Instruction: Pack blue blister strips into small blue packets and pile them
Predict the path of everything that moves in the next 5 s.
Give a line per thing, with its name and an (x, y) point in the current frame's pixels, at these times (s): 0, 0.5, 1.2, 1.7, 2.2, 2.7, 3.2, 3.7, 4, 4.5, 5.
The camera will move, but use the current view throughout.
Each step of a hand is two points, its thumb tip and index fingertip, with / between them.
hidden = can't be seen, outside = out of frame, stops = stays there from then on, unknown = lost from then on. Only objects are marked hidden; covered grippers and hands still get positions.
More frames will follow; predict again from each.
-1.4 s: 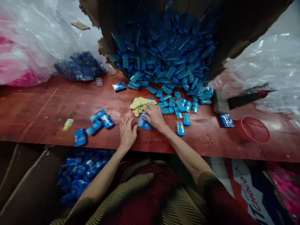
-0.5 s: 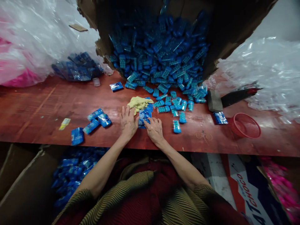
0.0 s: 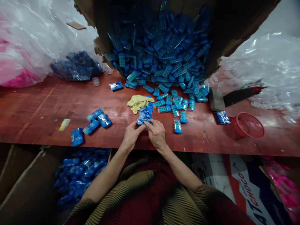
small blue packet: (142, 122) (142, 129) (141, 129) (141, 131) (143, 132) (144, 131) (143, 131) (143, 132) (143, 131) (144, 131) (149, 133)
blue blister strip: (178, 126) (178, 126) (178, 126) (178, 126) (178, 126) (178, 126) (178, 126) (178, 126) (172, 124) (169, 126) (169, 126)
left hand: (145, 125)/(143, 123) (143, 128)/(142, 127) (143, 126)/(140, 127) (145, 127)/(142, 128) (143, 130)/(143, 130) (143, 129)/(144, 130) (146, 132)/(144, 130) (141, 129)/(141, 131) (140, 128)/(140, 131) (141, 127)/(143, 130) (148, 132)/(146, 132)
right hand: (147, 125)/(143, 122) (145, 126)/(147, 129) (143, 126)/(144, 131) (144, 126)/(147, 133) (147, 127)/(144, 127) (145, 129)/(145, 130) (146, 128)/(148, 133) (159, 124)/(158, 124) (169, 127)/(170, 123) (151, 132)/(149, 123) (151, 130)/(149, 123)

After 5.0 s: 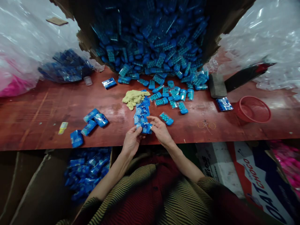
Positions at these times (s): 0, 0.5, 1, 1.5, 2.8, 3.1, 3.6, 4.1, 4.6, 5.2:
blue blister strip: (166, 119) (166, 119) (166, 119) (165, 117) (156, 127) (155, 128) (154, 128) (149, 128) (148, 129) (149, 133)
left hand: (144, 127)/(143, 127) (143, 127)/(141, 131) (143, 127)/(140, 131) (138, 125)/(138, 127) (139, 125)/(140, 126) (139, 125)/(139, 125) (139, 123)/(135, 127) (142, 121)/(141, 122) (142, 122)/(143, 123) (145, 126)/(147, 125)
right hand: (147, 125)/(145, 118) (146, 125)/(143, 119) (145, 128)/(142, 122) (159, 121)/(159, 113) (154, 130)/(150, 122) (154, 131)/(150, 124) (153, 132)/(149, 125) (146, 132)/(142, 122) (146, 132)/(146, 122) (146, 140)/(147, 115)

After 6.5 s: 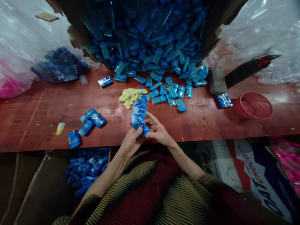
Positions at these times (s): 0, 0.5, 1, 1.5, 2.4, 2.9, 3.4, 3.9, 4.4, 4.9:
small blue packet: (142, 128) (142, 128) (141, 127) (140, 127) (141, 130) (140, 128) (138, 127) (136, 129) (135, 127) (133, 126)
left hand: (144, 127)/(148, 124) (145, 127)/(148, 125) (144, 127)/(147, 125) (147, 128)/(148, 126) (147, 130)/(149, 127) (145, 128)/(147, 125) (142, 128)/(147, 127) (142, 131)/(146, 128) (138, 127)/(140, 125) (135, 126)/(141, 124)
right hand: (144, 136)/(144, 112) (145, 136)/(146, 111) (144, 135)/(145, 112) (144, 136)/(145, 113) (143, 140)/(143, 116) (145, 135)/(143, 116) (147, 136)/(141, 121) (145, 131)/(139, 123) (141, 136)/(136, 125) (139, 138)/(139, 120)

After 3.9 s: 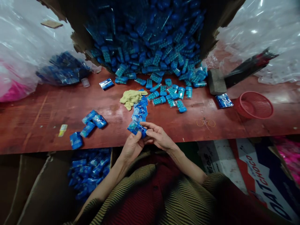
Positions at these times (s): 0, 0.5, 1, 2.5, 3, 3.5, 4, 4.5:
small blue packet: (137, 129) (137, 128) (135, 127) (129, 127) (87, 129) stops
left hand: (143, 132)/(147, 128) (139, 128)/(141, 125) (137, 127)/(142, 125) (132, 127)/(131, 125) unknown
right hand: (146, 132)/(140, 124) (142, 137)/(137, 126) (141, 139)/(140, 120) (145, 132)/(141, 132) (143, 120)/(140, 116) unknown

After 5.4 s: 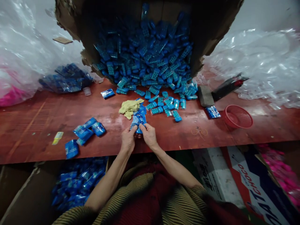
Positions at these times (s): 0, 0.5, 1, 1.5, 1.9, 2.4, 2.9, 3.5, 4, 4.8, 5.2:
small blue packet: (137, 128) (138, 130) (135, 134) (135, 134) (135, 133) (136, 134) (136, 133) (138, 133) (136, 132) (138, 127) (139, 128)
blue blister strip: (157, 111) (157, 111) (154, 113) (151, 121) (151, 126) (147, 134) (147, 133) (146, 136) (143, 136) (143, 133) (144, 132)
left hand: (139, 126)/(137, 129) (138, 129)/(137, 130) (135, 133)/(135, 133) (133, 131)/(133, 133) (134, 127)/(132, 133) (135, 128)/(133, 134) (133, 129)/(133, 133) (135, 127)/(133, 130) (135, 129)/(137, 126) (140, 127)/(142, 126) (140, 128)/(143, 127)
right hand: (140, 125)/(142, 131) (142, 126)/(141, 123) (151, 116)/(149, 112) (152, 125)/(153, 120) (150, 130)/(149, 123) (147, 138)/(144, 130) (148, 137)/(144, 128) (144, 138)/(142, 129) (144, 138)/(142, 127) (144, 138)/(145, 122) (144, 135)/(147, 122)

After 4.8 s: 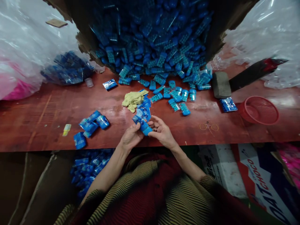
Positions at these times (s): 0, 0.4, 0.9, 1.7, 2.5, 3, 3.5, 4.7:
small blue packet: (141, 123) (142, 124) (141, 126) (142, 130) (140, 127) (140, 126) (143, 127) (141, 129)
blue blister strip: (146, 129) (147, 128) (146, 132) (146, 135) (148, 128) (148, 130) stops
left hand: (142, 122)/(145, 121) (143, 123)/(146, 122) (143, 127)/(146, 126) (144, 132)/(149, 129) (150, 129)/(153, 127) (146, 127)/(146, 125) (145, 128)/(148, 127) (141, 124)/(140, 125)
right hand: (147, 134)/(149, 116) (147, 130)/(150, 116) (144, 136)/(149, 112) (146, 144)/(146, 112) (148, 132)/(148, 111) (146, 134)/(149, 114) (146, 137)/(147, 115) (145, 134)/(149, 120)

